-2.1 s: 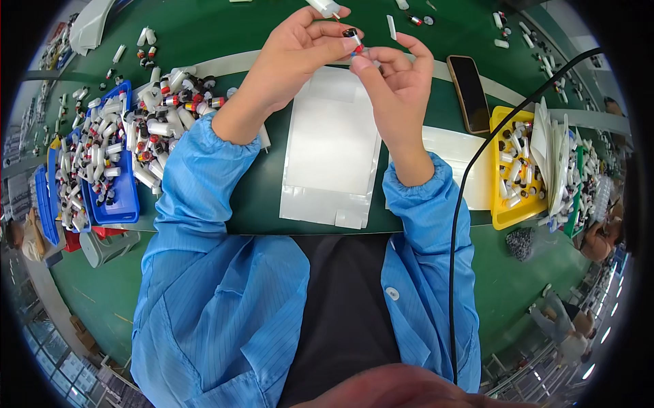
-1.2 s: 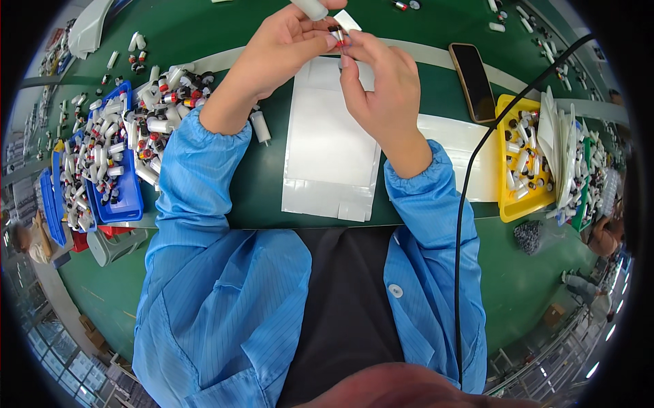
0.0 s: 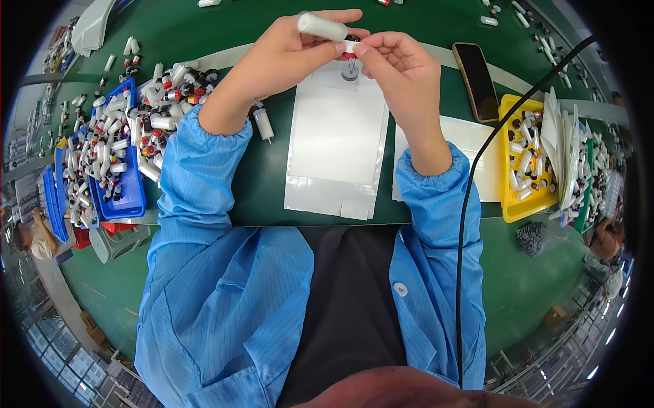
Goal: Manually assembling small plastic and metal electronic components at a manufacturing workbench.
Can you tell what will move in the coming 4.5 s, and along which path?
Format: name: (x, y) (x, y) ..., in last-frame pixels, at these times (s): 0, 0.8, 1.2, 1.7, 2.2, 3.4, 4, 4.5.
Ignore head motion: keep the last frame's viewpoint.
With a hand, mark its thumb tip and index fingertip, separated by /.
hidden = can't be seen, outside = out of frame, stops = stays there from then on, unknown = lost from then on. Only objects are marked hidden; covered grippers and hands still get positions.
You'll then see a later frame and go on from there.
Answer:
white cylinder component with wired red-black parts: (331, 33) (325, 25) (340, 28) (324, 44) (258, 13) hidden hidden hidden
white cylinder component with wired red-black parts: hidden hidden hidden hidden hidden hidden (300, 24) (316, 24)
small white adhesive label: hidden hidden hidden hidden hidden (381, 68) (353, 17) (369, 20)
left hand: (340, 47)/(353, 20) (329, 37)/(338, 26) (336, 40)/(345, 27) (350, 56)/(362, 32) (232, 16)/outside unknown
right hand: (361, 49)/(362, 42) (344, 60)/(355, 37) (349, 60)/(361, 35) (377, 44)/(371, 35) (363, 53)/(361, 47) (361, 94)/(361, 84) (330, 68)/(357, 37) (353, 65)/(371, 36)

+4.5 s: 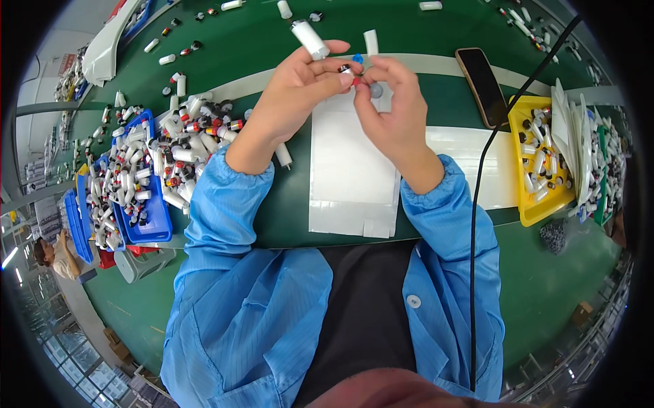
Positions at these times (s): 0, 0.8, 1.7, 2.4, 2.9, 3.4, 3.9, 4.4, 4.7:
white cylinder component with wired red-black parts: (321, 51) (323, 50) (322, 69) (240, 28) (170, 69) stops
white cylinder component with wired red-black parts: hidden hidden hidden hidden (153, 59) (199, 53) (320, 60) (318, 45) (320, 39)
small white adhesive label: (371, 42) (349, 82) (351, 79) hidden hidden hidden hidden hidden hidden
left hand: (343, 75)/(345, 47) (335, 77)/(345, 41) (351, 90)/(354, 51) (208, 40)/(206, 28) (153, 63)/(150, 65) outside (307, 45)/(330, 65) (299, 43)/(328, 51) (317, 59)/(343, 44)
right hand: (362, 88)/(375, 58) (361, 83)/(364, 75) (357, 82)/(363, 75) (364, 83)/(369, 85) (365, 104)/(358, 90) (393, 108)/(389, 98) (384, 106)/(382, 98) (352, 92)/(367, 64) (347, 93)/(355, 62)

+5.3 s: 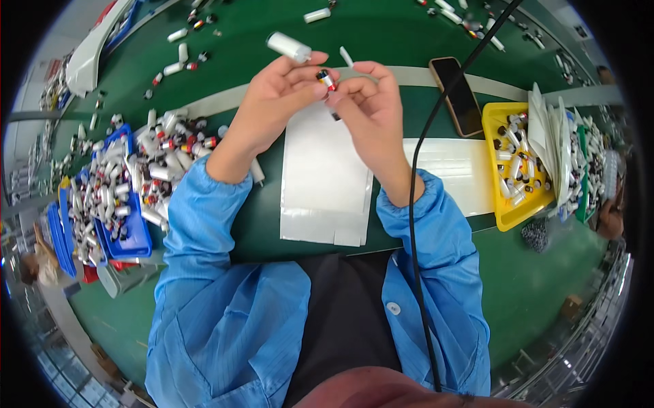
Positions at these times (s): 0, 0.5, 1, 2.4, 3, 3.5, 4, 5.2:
white cylinder component with wired red-black parts: (299, 54) (296, 53) (314, 58) (239, 43) (161, 84) stops
white cylinder component with wired red-black parts: hidden hidden hidden hidden (160, 44) (128, 73) (302, 106) (307, 62)
small white adhesive label: (346, 56) (355, 58) (332, 85) hidden hidden hidden hidden hidden
left hand: (321, 86)/(323, 56) (315, 80)/(320, 53) (322, 89)/(330, 56) (234, 64)/(223, 42) (155, 55)/(151, 51) (97, 34)/(149, 8) (287, 75)/(308, 92) (312, 80)/(331, 60)
right hand: (334, 97)/(354, 66) (351, 82)/(363, 64) (344, 85)/(342, 79) (334, 96)/(340, 97) (335, 105)/(336, 108) (359, 117)/(354, 107) (369, 111)/(366, 107) (334, 94)/(358, 55)

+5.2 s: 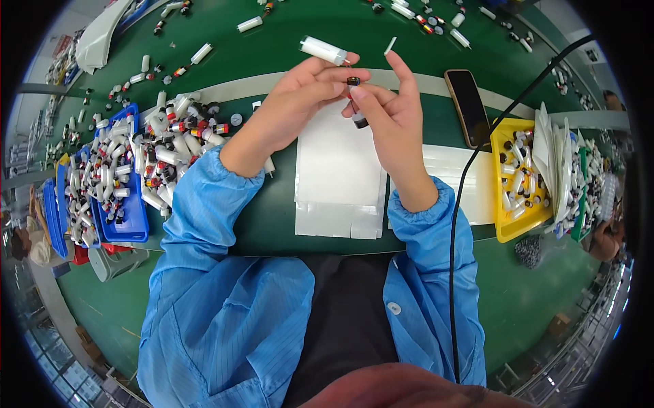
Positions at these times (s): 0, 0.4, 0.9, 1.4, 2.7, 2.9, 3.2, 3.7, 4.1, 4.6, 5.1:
white cylinder component with wired red-black parts: (333, 59) (313, 59) (328, 71) (333, 75) (294, 38) (245, 52) stops
white cylinder component with wired red-black parts: (251, 23) (251, 23) (251, 23) (251, 23) (251, 23) (251, 23) (251, 23) (165, 21) (198, 30) (245, 48) (282, 63)
small white adhesive label: (390, 45) (377, 54) (371, 90) (357, 96) hidden hidden hidden hidden hidden hidden hidden
glossy white label sheet: (340, 166) (340, 166) (340, 166) (340, 166) (340, 166) (340, 166) (336, 157) (336, 140) (332, 156) stops
left hand: (338, 77)/(356, 61) (333, 72)/(340, 52) (345, 86)/(359, 67) (351, 92)/(362, 70) (269, 48)/(266, 32) (251, 74)/(250, 48) (180, 35)/(181, 33) (203, 24)/(202, 24) (207, 14)/(204, 3) (259, 45)/(270, 35) (296, 68)/(295, 62)
right hand: (357, 94)/(382, 59) (356, 93)/(377, 64) (383, 92)/(377, 86) (370, 97)/(367, 90) (367, 88)/(368, 96) (354, 101)/(362, 108) (342, 121)/(351, 121) (345, 128)/(347, 124) (323, 125)/(319, 110) (320, 125)/(317, 109) (325, 132)/(334, 110)

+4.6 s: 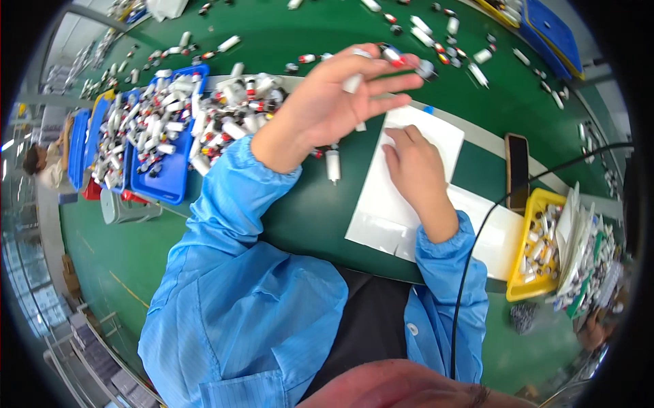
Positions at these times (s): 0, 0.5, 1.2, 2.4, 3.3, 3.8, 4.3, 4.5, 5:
white cylinder component with wired red-black parts: (373, 63) (389, 89) (381, 117) (425, 118) (408, 84) (398, 78) (393, 80) (405, 91) (409, 107)
small white adhesive label: hidden (398, 150) hidden (472, 102) (446, 106) (450, 105) (444, 113) (421, 123) (415, 124)
left hand: (378, 63)/(392, 58) (403, 98)/(402, 92) (387, 124)/(386, 122) (416, 124)/(427, 119) (414, 98)/(438, 91) (420, 120)/(428, 88) (410, 114)/(418, 86) (412, 122)/(425, 95) (412, 133)/(428, 108)
right hand: (390, 149)/(392, 134) (395, 158)/(409, 141) (407, 130)/(408, 126) (436, 135)/(474, 109) (417, 139)/(454, 115) (426, 133)/(453, 111) (443, 127)/(450, 117) (434, 130)/(434, 119) (423, 128)/(424, 121)

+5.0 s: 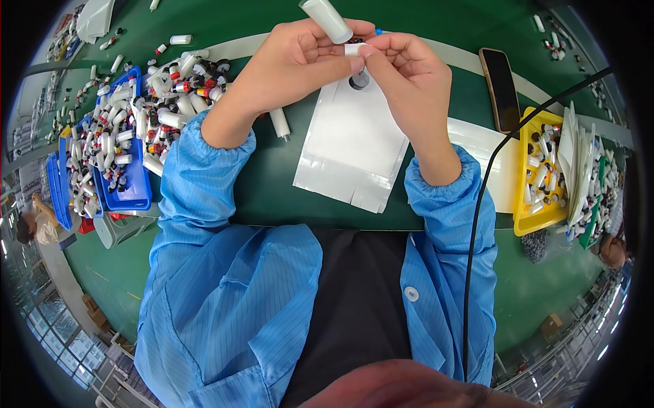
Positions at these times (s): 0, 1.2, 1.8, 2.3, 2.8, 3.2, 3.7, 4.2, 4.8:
white cylinder component with wired red-black parts: (333, 29) (199, 9) stops
bunch of white cylinder components: hidden hidden outside outside (189, 62) hidden hidden hidden hidden
bunch of white cylinder components: hidden hidden hidden outside outside outside outside outside (163, 100)
left hand: (352, 60)/(365, 28) outside outside outside (180, 85)/(207, 48) outside outside (281, 3)/outside (177, 107)/(170, 80)
right hand: (364, 50)/(364, 43) (359, 92)/(334, 65) (350, 112)/(330, 76) (338, 107)/(323, 77) (339, 103)/(322, 75) (339, 105)/(324, 76) (331, 114)/(321, 85) (330, 107)/(317, 81) (330, 129)/(319, 101)

